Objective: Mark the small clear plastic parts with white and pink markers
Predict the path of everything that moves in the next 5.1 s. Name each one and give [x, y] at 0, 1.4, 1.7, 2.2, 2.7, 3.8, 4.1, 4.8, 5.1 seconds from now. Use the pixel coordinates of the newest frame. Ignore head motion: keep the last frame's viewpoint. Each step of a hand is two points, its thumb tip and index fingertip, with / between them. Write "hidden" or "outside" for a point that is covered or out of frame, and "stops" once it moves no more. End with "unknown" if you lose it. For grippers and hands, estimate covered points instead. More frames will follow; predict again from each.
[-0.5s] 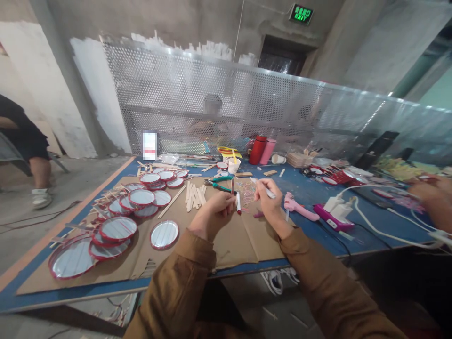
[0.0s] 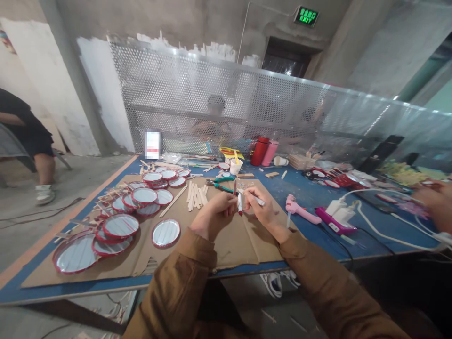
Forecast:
white marker pen: [254, 198] [254, 199] [254, 199] [254, 199] [254, 199] [255, 199] [256, 199] [263, 193] [263, 191]
left hand: [237, 203]/[235, 209] [236, 203]/[236, 208] [236, 202]/[235, 208] [236, 203]/[235, 208] [236, 203]/[235, 208] [236, 203]/[235, 209] [238, 204]/[236, 208] [233, 196]/[234, 200] [236, 195]/[234, 198]
right hand: [248, 193]/[246, 199] [247, 193]/[246, 199] [247, 193]/[245, 199] [246, 193]/[245, 200] [246, 194]/[247, 201] [247, 194]/[246, 200] [248, 193]/[246, 199] [255, 188]/[252, 188] [256, 187]/[255, 185]

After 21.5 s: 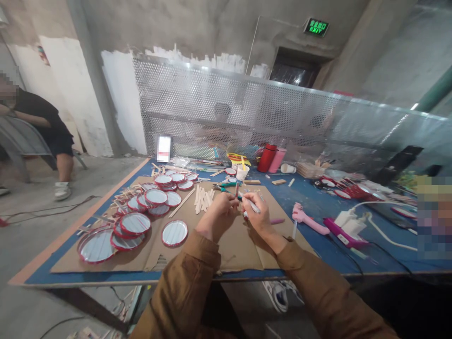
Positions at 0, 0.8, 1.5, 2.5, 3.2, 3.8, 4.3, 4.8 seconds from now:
white marker pen: [251, 203] [260, 200] [252, 206] stops
right hand: [244, 199]/[242, 200] [255, 195]/[253, 195] [246, 201]/[240, 204] stops

